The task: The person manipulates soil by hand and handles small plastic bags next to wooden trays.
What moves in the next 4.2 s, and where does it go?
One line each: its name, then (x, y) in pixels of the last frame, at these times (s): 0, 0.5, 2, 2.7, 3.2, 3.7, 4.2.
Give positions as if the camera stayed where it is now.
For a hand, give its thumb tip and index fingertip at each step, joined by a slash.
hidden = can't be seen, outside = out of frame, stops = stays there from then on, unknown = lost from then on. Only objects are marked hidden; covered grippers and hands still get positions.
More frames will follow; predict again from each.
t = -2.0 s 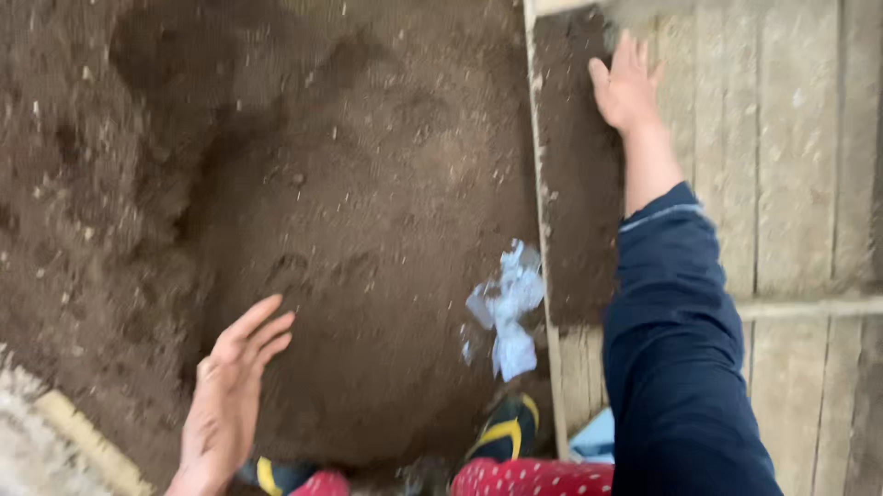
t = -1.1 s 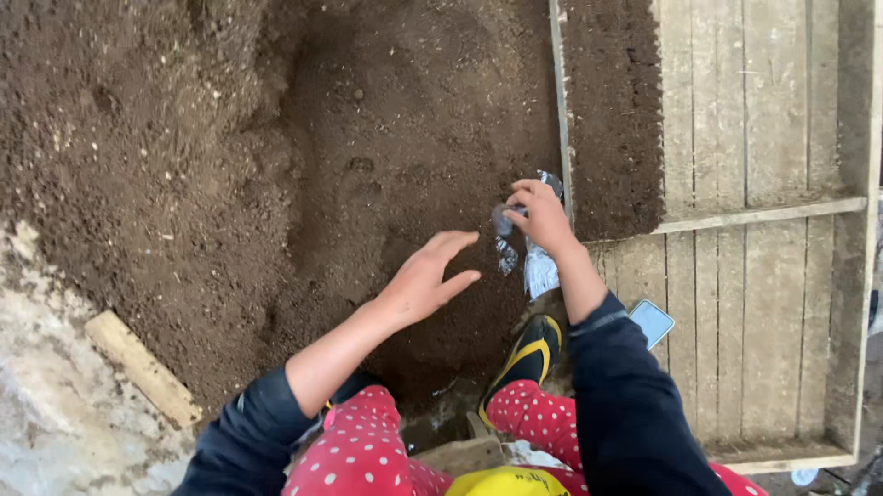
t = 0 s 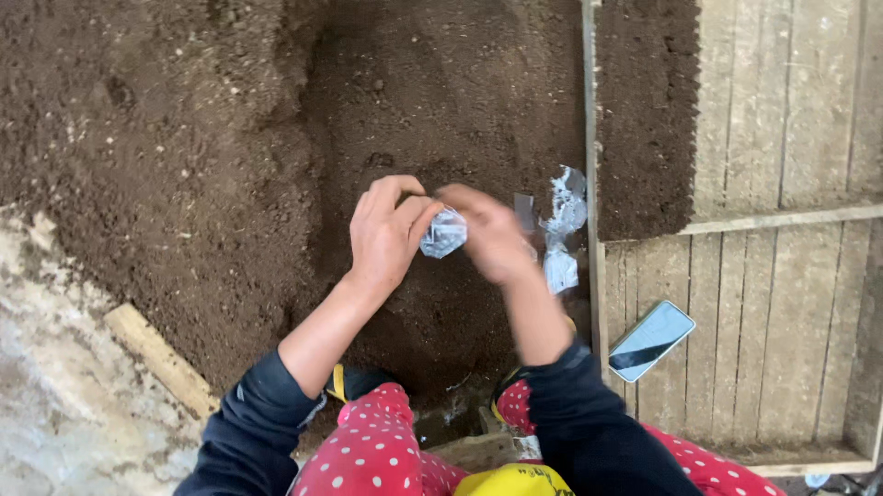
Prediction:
small clear plastic bag: (443, 231) (393, 204) (380, 202) (380, 188) (389, 194) (394, 206) (391, 198)
left hand: (438, 203)/(428, 206) (407, 226)/(381, 223) (379, 229)/(382, 222) (399, 204)/(393, 194) (393, 217)/(389, 211) (389, 221)/(386, 207) (364, 158)/(398, 160)
right hand: (449, 214)/(443, 196) (476, 273)/(490, 259) (370, 152)/(357, 119) (402, 187)/(407, 154) (416, 184)/(413, 163) (425, 172)/(413, 176) (401, 198)/(389, 178)

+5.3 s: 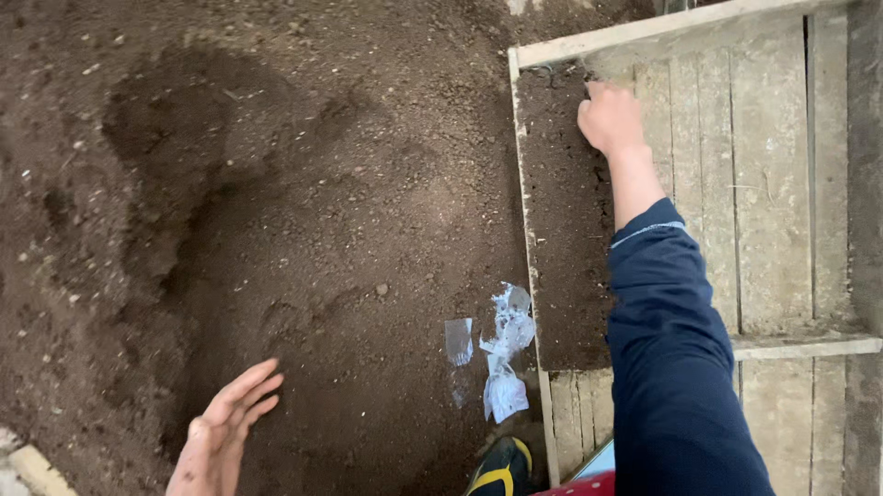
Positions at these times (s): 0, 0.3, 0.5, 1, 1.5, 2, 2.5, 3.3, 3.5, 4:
small clear plastic bag: (458, 340) (458, 340) (459, 354) (377, 445) (349, 420) (286, 340) (290, 346) (262, 365) (261, 367) (274, 368)
left hand: (204, 413)/(265, 370) (219, 450)/(287, 401) (273, 478)/(334, 443) (367, 439)/(366, 437) (319, 442)/(323, 446) (290, 360)/(290, 344) (298, 377)/(289, 373) (265, 395)/(272, 384) (255, 404)/(260, 388) (283, 379)/(287, 355)
right hand: (593, 100)/(590, 84) (524, 228)/(508, 213) (453, 342)/(460, 331) (379, 445)/(391, 402) (358, 389)/(357, 379) (353, 325)/(391, 315) (345, 286)/(357, 270) (248, 311)/(222, 288) (251, 261)/(265, 250) (320, 344)/(316, 313)

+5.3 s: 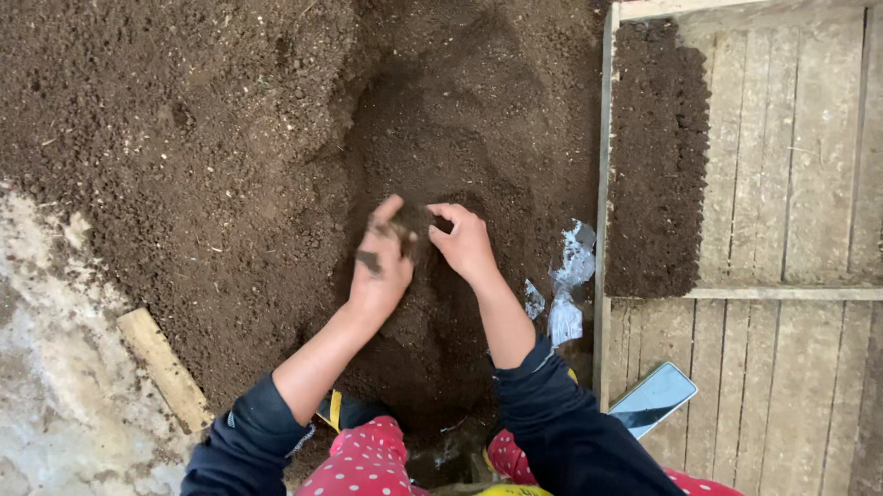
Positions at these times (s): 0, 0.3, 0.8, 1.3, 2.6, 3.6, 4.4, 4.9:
small clear plastic bag: (410, 229) (426, 230) (692, 81) (682, 36) hidden hidden hidden hidden
small clear plastic bag: hidden hidden hidden hidden (460, 299) (436, 290) (398, 256) (400, 231)
left hand: (409, 243)/(404, 214) (405, 193)/(425, 197) (427, 198)/(434, 190) (345, 255)/(382, 253) (458, 283)/(439, 304) (433, 281)/(429, 282) (389, 278)/(384, 277) (410, 252)/(404, 248)
right hand: (427, 229)/(425, 208) (430, 245)/(429, 217) (693, 81)/(676, 71) (690, 36)/(682, 34) (467, 282)/(478, 298) (439, 273)/(434, 276) (507, 276)/(519, 263) (503, 172)/(500, 160)

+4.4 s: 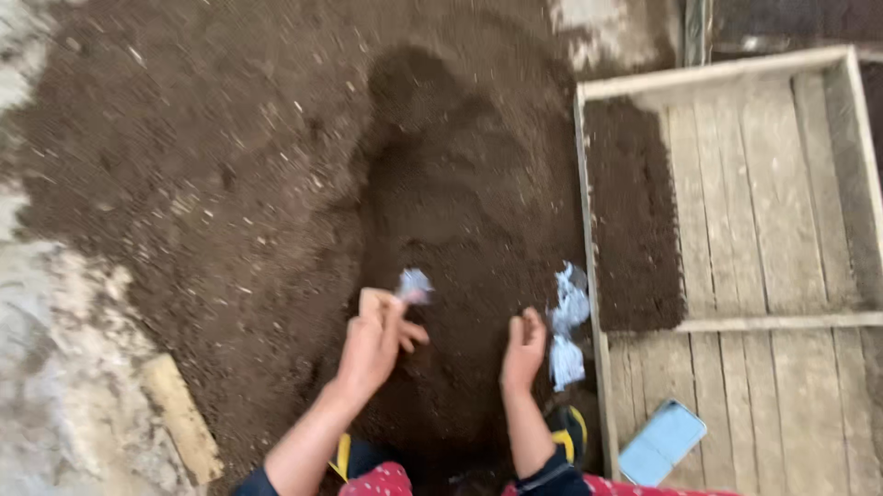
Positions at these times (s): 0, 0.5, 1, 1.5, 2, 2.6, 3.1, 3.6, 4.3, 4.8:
small clear plastic bag: (413, 287) (412, 271) (410, 267) (407, 261) (413, 269) (419, 272) (433, 270) (420, 264) (523, 194) (655, 106)
left hand: (404, 305)/(399, 305) (421, 290)/(415, 286) (423, 290)/(415, 291) (422, 294)/(419, 263) (406, 294)/(411, 286) (427, 288)/(425, 296) (424, 289)/(426, 287) (408, 279)/(412, 249) (451, 203)/(440, 193) unknown
right hand: (509, 310)/(519, 299) (502, 218)/(499, 209) (467, 176)/(455, 179) (429, 244)/(414, 231) (444, 261)/(430, 264) (472, 264)/(481, 260) (456, 270)/(460, 253) (435, 262)/(433, 250) (536, 196)/(530, 169) (664, 105)/(653, 95)

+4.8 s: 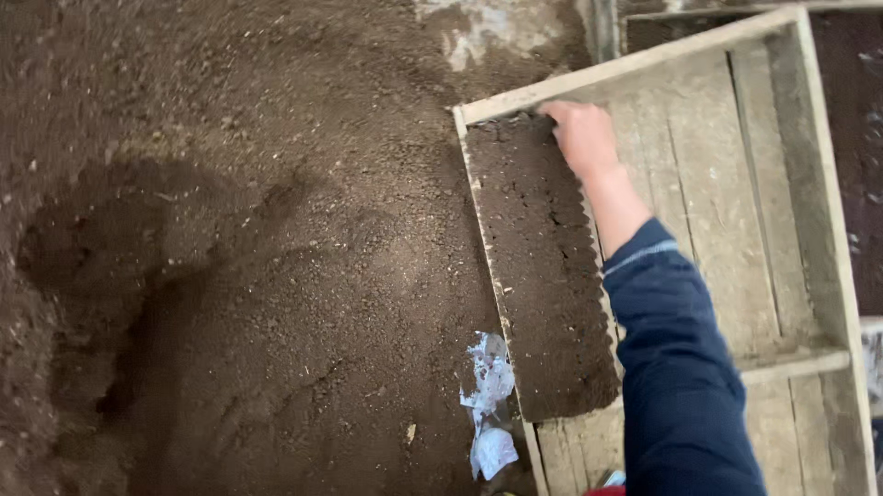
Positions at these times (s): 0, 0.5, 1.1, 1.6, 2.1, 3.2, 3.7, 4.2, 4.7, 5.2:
small clear plastic bag: hidden hidden hidden (445, 412) outside outside (221, 481) (244, 442) (227, 463) (229, 490)
bundle of bluish plastic bags: (490, 375) (490, 375) (490, 375) (468, 405) (476, 383) stops
right hand: (561, 120)/(544, 108) (550, 137)/(539, 120) (465, 359)/(470, 357) (449, 390)/(455, 400) outside outside/(294, 491) outside/(351, 471) (298, 374)/(292, 356) (237, 386)/(222, 377) (210, 363)/(210, 344)

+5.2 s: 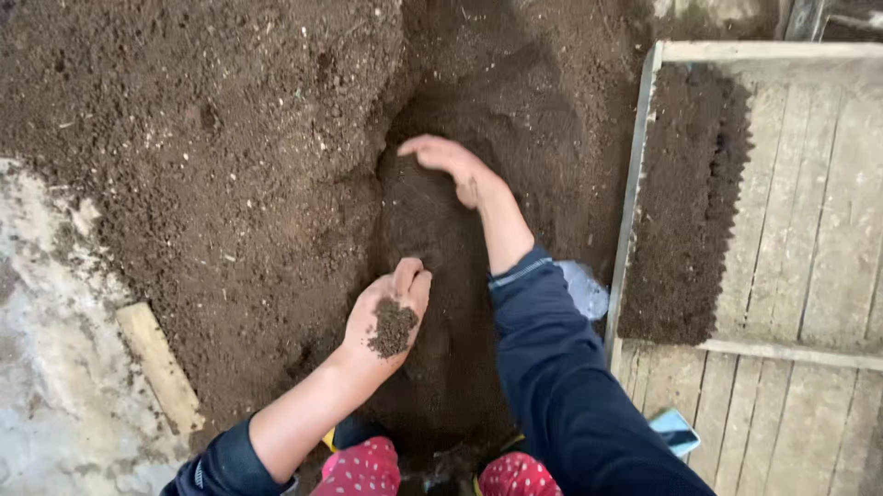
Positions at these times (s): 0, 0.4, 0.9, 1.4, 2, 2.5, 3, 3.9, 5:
small clear plastic bag: (417, 265) (434, 266) (432, 258) (437, 259) (458, 286) (680, 208) (775, 49) (810, 33) (810, 33)
left hand: (423, 290)/(423, 273) (421, 282)/(425, 262) (427, 284)/(426, 275) (425, 282)/(434, 258) (421, 223)/(447, 238) (514, 208)/(498, 172) (550, 189)/(531, 142) (560, 185)/(537, 143) (561, 185)/(537, 143)
right hand: (423, 161)/(416, 151) (444, 276)/(455, 242) (472, 259)/(468, 252) (466, 260)/(464, 248) (452, 284)/(457, 256) (639, 204)/(626, 173) (749, 69)/(735, 59) (766, 64)/(770, 58) (792, 134)/(779, 120)

